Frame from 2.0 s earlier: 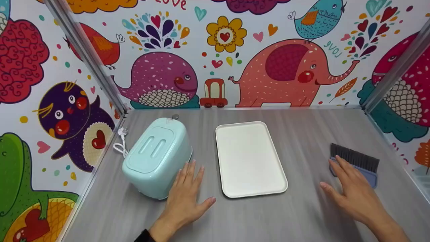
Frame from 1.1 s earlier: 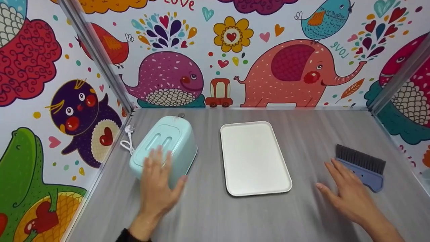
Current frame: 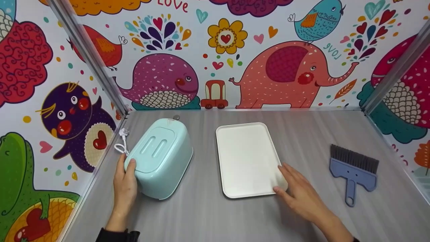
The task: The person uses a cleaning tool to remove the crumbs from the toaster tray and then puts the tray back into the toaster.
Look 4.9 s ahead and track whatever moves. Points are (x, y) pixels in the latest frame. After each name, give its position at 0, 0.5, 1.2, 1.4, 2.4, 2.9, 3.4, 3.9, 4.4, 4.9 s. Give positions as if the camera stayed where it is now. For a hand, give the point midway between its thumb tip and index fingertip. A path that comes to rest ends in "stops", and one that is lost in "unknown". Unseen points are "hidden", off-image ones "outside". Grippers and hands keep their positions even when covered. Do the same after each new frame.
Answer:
mint green toaster: (159, 158) (160, 158) (162, 160) (163, 161) (170, 162) (174, 163) (178, 165) stops
left hand: (125, 158) (129, 161) (132, 167) (134, 169) (145, 172) (152, 176) (158, 180) (165, 183) (168, 187) (171, 182)
right hand: (276, 180) (262, 180) (242, 185) (236, 186) (206, 189) unknown

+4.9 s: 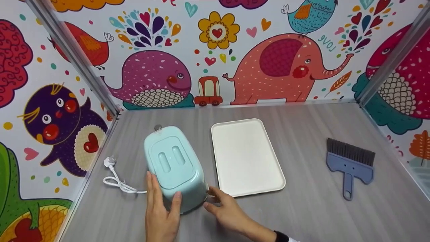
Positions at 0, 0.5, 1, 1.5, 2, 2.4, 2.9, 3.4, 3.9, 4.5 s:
right hand: (206, 198) (203, 209) (201, 208) (199, 208) (199, 209) (199, 209) (199, 210) (200, 212) (199, 214) (201, 220)

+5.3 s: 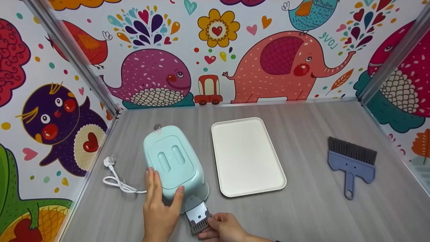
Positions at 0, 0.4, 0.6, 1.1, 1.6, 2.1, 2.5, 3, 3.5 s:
metal crumb tray with gray handle: (198, 217) (198, 218) (199, 218) (200, 220) (201, 221) (202, 221) (202, 221) (204, 222) (205, 223)
right hand: (206, 225) (206, 227) (208, 228) (209, 232) (211, 235) (214, 239) (215, 241) (219, 241) outside

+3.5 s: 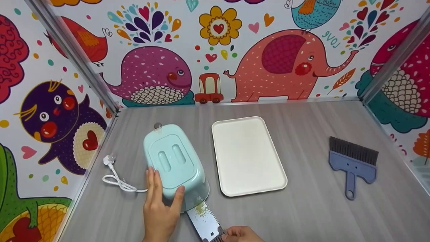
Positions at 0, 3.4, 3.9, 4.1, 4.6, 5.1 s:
metal crumb tray with gray handle: (206, 222) hidden hidden (240, 203) (245, 184) (251, 170)
left hand: (169, 182) (169, 182) (169, 182) (171, 181) (188, 182) (220, 191)

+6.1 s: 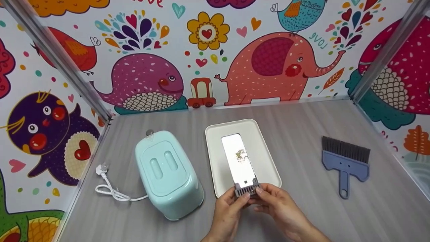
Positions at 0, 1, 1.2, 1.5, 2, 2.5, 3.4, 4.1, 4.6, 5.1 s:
white rectangular serving tray: (243, 159) (243, 159) (243, 159) (243, 159) (242, 158) (243, 158) (245, 160) (254, 168) (260, 170) (265, 176)
left hand: (247, 190) (237, 187) (234, 185) stops
right hand: (253, 191) (253, 191) (262, 184) (273, 178) (278, 181) (279, 187) (285, 190) (294, 195) (300, 203) (306, 213)

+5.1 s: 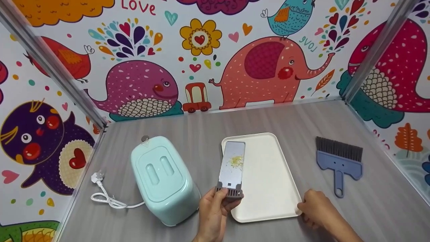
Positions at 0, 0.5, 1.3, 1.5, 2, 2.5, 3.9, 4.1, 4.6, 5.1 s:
metal crumb tray with gray handle: (232, 169) (231, 168) (235, 170) (235, 170) (242, 173) (248, 174) (248, 176) stops
blue hand brush: (339, 163) (339, 163) (339, 163) (339, 162) (339, 163) (340, 162) (350, 151) (350, 151) (352, 151) (354, 151)
right hand: (303, 213) (307, 219) (333, 193) (333, 195) (337, 197) (342, 194) (380, 153) (383, 154) (377, 154) (379, 154)

